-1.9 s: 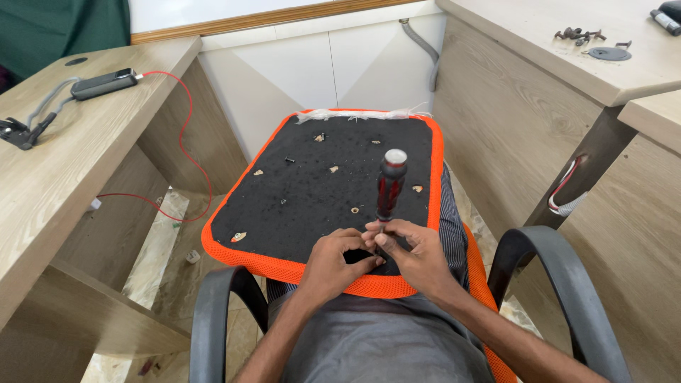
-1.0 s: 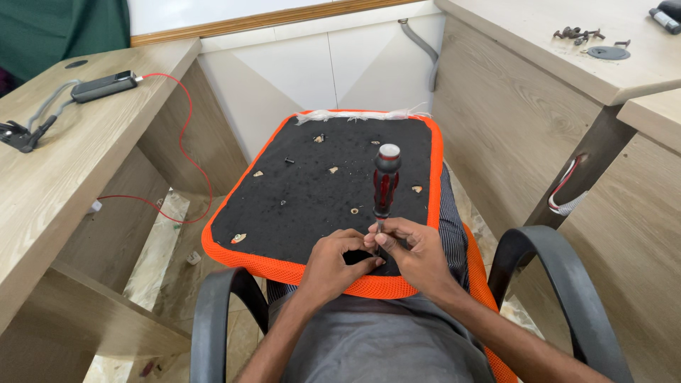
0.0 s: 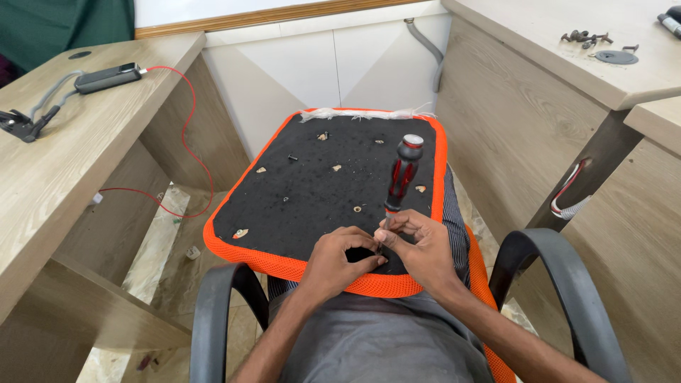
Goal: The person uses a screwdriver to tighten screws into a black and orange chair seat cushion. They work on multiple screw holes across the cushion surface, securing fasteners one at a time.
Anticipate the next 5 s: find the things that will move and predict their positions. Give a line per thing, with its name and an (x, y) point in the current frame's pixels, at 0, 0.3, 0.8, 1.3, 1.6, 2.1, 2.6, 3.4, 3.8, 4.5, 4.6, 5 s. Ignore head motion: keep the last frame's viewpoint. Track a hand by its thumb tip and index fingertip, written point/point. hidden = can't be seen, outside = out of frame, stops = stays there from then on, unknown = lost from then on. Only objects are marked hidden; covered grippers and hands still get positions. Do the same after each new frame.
red and black screwdriver: (399, 186) (398, 185) (389, 186) (375, 201) (381, 192) (384, 195) (386, 194) (388, 198) (392, 200) (394, 189) stops
left hand: (384, 262)/(376, 250) (384, 246)/(379, 241) (383, 244)/(383, 238) (384, 243)/(382, 241) (384, 244)/(381, 243) (387, 245)/(381, 241) (381, 244)/(384, 237) (381, 247)/(384, 239) (387, 244)/(383, 239) (382, 242)/(385, 238) (387, 247)/(386, 238) (382, 241)/(384, 236)

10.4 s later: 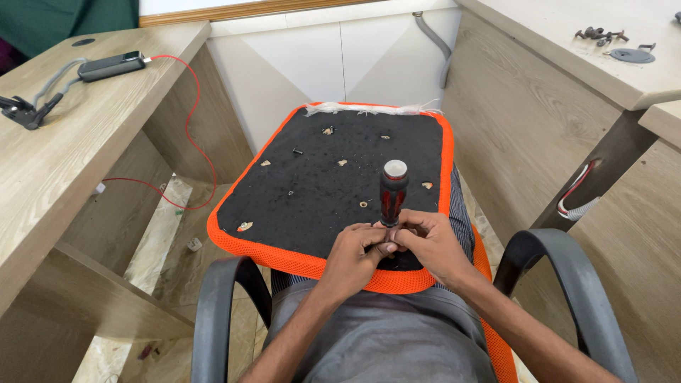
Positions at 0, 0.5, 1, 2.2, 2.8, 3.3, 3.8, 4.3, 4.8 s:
red and black screwdriver: (392, 204) (394, 202) (394, 199) (401, 190) (403, 189) (402, 192) (409, 193) (399, 198) (398, 194)
left hand: (396, 243)/(401, 242) (395, 244)/(400, 245) (396, 244)/(401, 244) (396, 241)/(388, 236) (389, 240)/(388, 238) (393, 242)/(391, 237) (389, 239)/(392, 233) (393, 247)/(388, 241) (392, 247)/(391, 243)

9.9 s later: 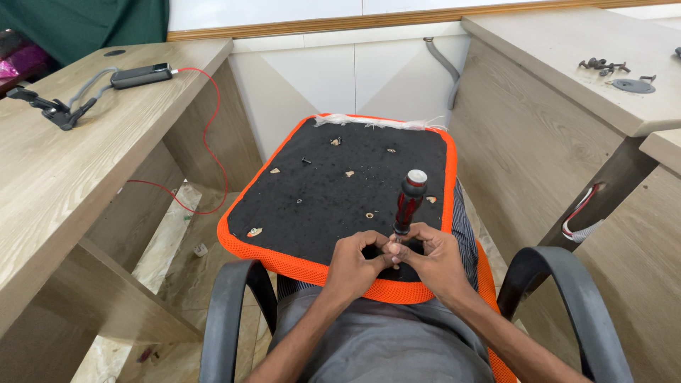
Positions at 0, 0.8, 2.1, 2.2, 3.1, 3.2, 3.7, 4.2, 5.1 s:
right hand: (393, 248)/(392, 242) (391, 249)/(398, 246) (396, 247)/(385, 239) (398, 246)/(386, 236) (402, 235)/(393, 207) (406, 231)/(393, 202) (403, 228)/(393, 221) (403, 230)/(386, 218) (398, 230)/(385, 220)

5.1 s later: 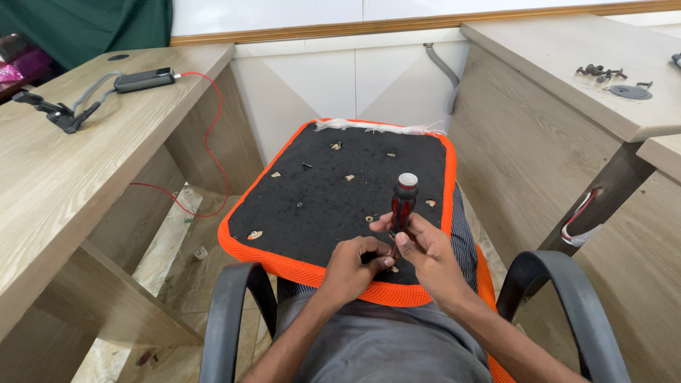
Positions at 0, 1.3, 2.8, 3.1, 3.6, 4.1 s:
red and black screwdriver: (401, 213) (442, 213) (425, 241) (423, 242) (421, 246) (422, 234)
left hand: (392, 259)/(391, 254) (376, 254)/(384, 255) (368, 231)/(369, 274) (371, 236)/(382, 258) (374, 234)/(375, 240) (329, 194)/(314, 172)
right hand: (397, 233)/(383, 222) (420, 214)/(423, 200) (407, 240)/(411, 225) (410, 244)/(411, 227) (408, 246)/(407, 231) (405, 241)/(407, 221)

